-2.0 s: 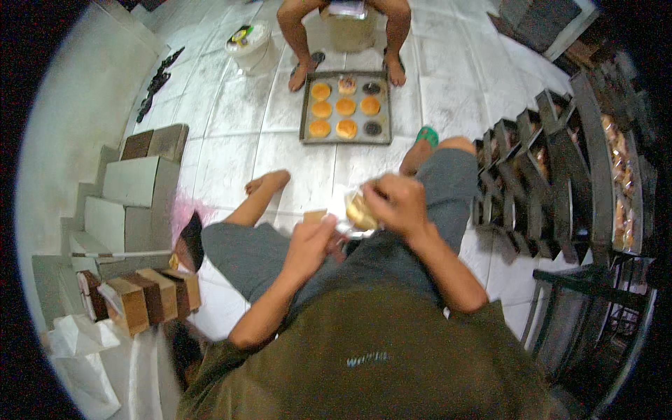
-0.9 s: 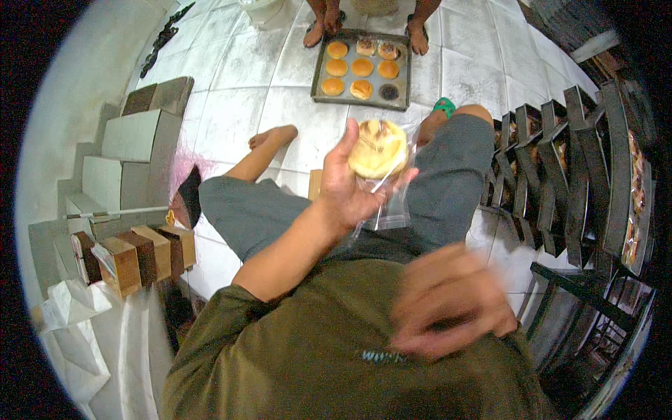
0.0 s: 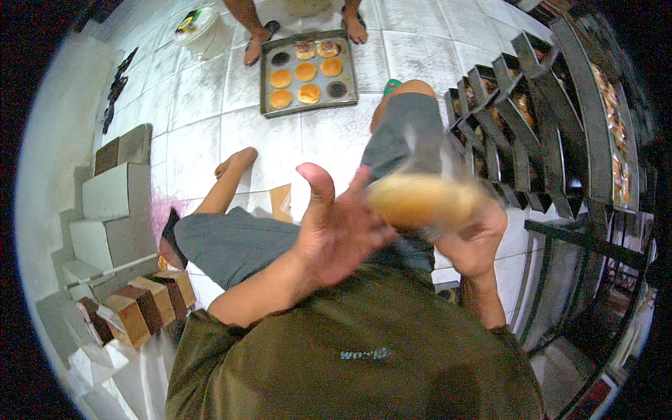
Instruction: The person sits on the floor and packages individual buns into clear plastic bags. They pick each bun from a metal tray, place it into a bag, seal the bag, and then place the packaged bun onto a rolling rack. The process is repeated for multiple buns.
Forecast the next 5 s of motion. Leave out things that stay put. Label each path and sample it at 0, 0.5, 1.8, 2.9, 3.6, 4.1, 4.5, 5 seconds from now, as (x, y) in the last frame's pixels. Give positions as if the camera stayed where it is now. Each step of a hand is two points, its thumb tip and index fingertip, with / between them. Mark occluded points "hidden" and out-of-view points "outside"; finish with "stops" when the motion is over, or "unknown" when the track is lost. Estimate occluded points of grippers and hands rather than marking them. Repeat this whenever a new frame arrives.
round bun in clear bag: (422, 201) (394, 202) (402, 195) (334, 86) stops
round golden bun: (309, 93) (309, 93) (309, 93) (309, 93) (309, 93) (314, 97) (288, 72) (256, 174)
clear plastic bag with logo: hidden hidden hidden (312, 212) (245, 120) (280, 141) (255, 142) (256, 142)
left hand: (312, 163)/(390, 169) (381, 168)/(376, 168) (373, 203)/(369, 206) (315, 226)/(306, 224) (232, 136)/(239, 135) (276, 149)/(276, 154) (256, 137)/(258, 153) (236, 150)/(261, 147)
right hand: (418, 225)/(424, 186) (431, 165)/(427, 161) (431, 214)/(432, 214) (330, 206)/(328, 195) (325, 84)/(327, 90) (311, 93)/(324, 93) (298, 61)/(292, 68) (265, 192)/(272, 156)

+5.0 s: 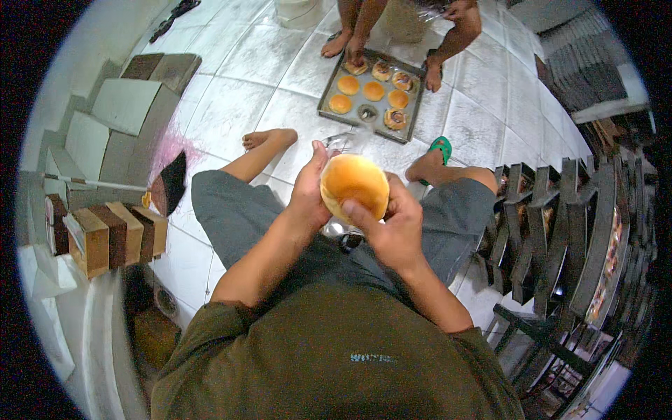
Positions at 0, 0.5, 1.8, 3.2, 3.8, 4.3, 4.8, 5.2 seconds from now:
round golden bun: (354, 187) (387, 193) (367, 207) (394, 211) (410, 242) (414, 218) (404, 245) (428, 162)
clear plastic bag with logo: (338, 145) (353, 154) (354, 221) (380, 229) (408, 228) (414, 208) (402, 245) (428, 162)
left hand: (315, 142)/(340, 153) (340, 165)/(364, 166) (318, 190)/(358, 215) (390, 179)/(425, 194) (412, 208)/(408, 207) (428, 194)/(422, 196) (398, 255)/(391, 253) (359, 223)/(359, 205)
right hand: (350, 206)/(368, 175) (389, 196)/(389, 187) (397, 211)/(401, 208) (386, 357)/(391, 343) (467, 243)/(467, 236) (479, 228)/(479, 237) (451, 270)/(449, 268) (448, 192)/(466, 172)

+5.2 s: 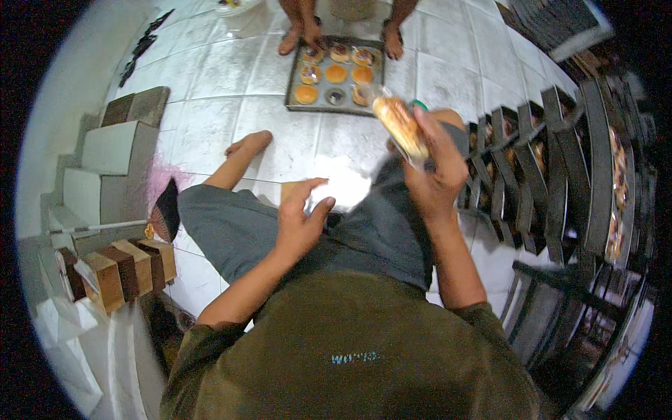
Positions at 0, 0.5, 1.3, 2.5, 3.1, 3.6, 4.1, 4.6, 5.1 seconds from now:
round golden bun: (400, 127) (339, 96) stops
round golden bun: (306, 94) (306, 94) (306, 94) (289, 102) (325, 144) (308, 168) (314, 179) (346, 175) (361, 167)
clear plastic bag with logo: (400, 127) (339, 96) stops
clear plastic bag with logo: hidden hidden (295, 141) (286, 137) (301, 115) (286, 146) (316, 175) (351, 172) (365, 173)
left hand: (328, 200)/(324, 183) (323, 216)/(325, 209) (266, 137)/(266, 144) (241, 129)/(254, 140) (259, 144)/(292, 134) (246, 172)/(283, 153) (300, 185)/(327, 170) (289, 158)/(345, 164) (297, 145)/(371, 148)
right hand: (405, 144)/(416, 117) (339, 170)/(342, 153) (338, 125)/(351, 114) (286, 92)/(290, 97) (329, 151)/(331, 126) (311, 209)/(311, 167) (324, 181)/(328, 166) (344, 205)/(344, 193) (330, 252)/(336, 240)

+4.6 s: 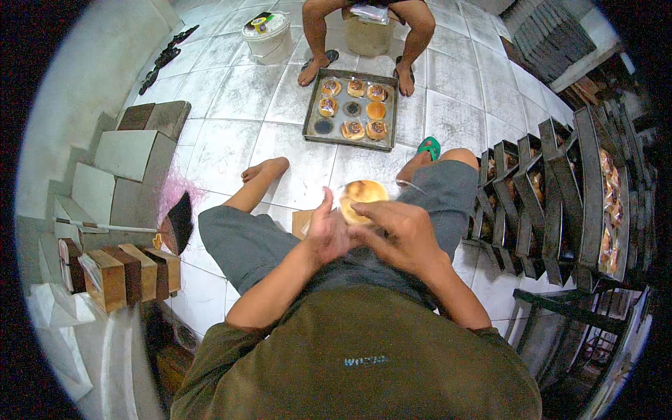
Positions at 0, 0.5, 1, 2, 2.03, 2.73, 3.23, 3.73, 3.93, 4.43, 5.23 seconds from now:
round golden bun: (363, 202) (377, 194) (377, 204) (407, 213) (408, 209) (397, 234) (345, 118) (334, 127) stops
clear plastic bag with logo: (363, 202) (377, 202) (371, 224) (403, 207) (404, 203) (396, 234) (345, 118) (334, 127) stops
left hand: (315, 182)/(364, 192) (328, 170)/(391, 177) (358, 175)/(398, 184) (410, 172)/(405, 172) (409, 169)/(405, 169) (389, 233)/(387, 227) (324, 240)/(331, 228) (333, 230)/(325, 209) (323, 234)/(316, 216) (330, 260)/(322, 251) unknown
right hand: (368, 223)/(368, 213) (353, 265)/(359, 254) (512, 263)/(518, 226) (464, 195)/(464, 205) (468, 192)/(468, 202) (434, 240)/(437, 228) (360, 130)/(359, 96) (364, 182)/(374, 178) (344, 203)/(365, 203) (350, 241)/(355, 232) (558, 218)/(551, 215)

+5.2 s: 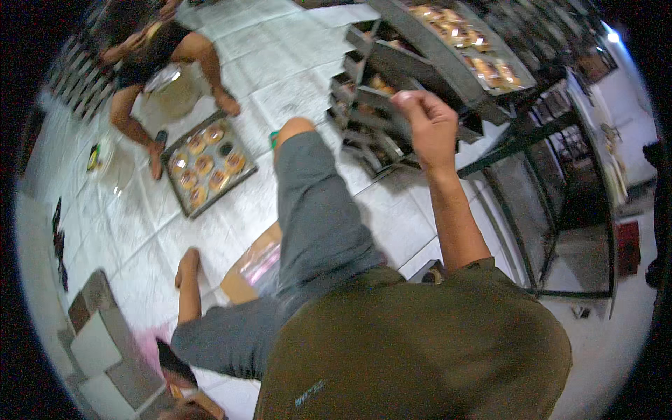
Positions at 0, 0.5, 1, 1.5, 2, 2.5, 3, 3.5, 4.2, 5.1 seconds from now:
round bun in clear bag: (235, 163) (235, 163) (235, 163) (235, 163) (231, 173) (259, 147) (504, 73) (518, 77) hidden hidden
round golden bun: (218, 181) (218, 181) (218, 181) (218, 181) (209, 189) (221, 180) (448, 37) (488, 48) hidden hidden
round golden bun: (196, 196) (196, 196) (196, 196) (196, 196) (185, 200) (175, 211) outside (446, 5) hidden hidden
clear plastic bag with logo: (218, 181) (218, 181) (218, 181) (218, 181) (209, 189) (221, 180) (448, 37) (488, 48) hidden hidden
clear plastic bag with logo: (196, 196) (196, 196) (196, 196) (196, 196) (185, 200) (175, 211) outside (446, 5) hidden hidden
metal baking tray: (208, 165) (208, 165) (208, 165) (208, 165) (204, 172) (212, 149) outside (477, 36) (465, 42) (465, 42)
right hand: (400, 99)/(392, 103) (254, 256)/(255, 251) (233, 211)/(236, 205) (267, 152)/(276, 151) (247, 177)/(250, 178) (287, 140)/(279, 141) (553, 121)/(528, 96) (561, 97)/(542, 96) (440, 127)/(457, 113) (461, 155)/(466, 157)

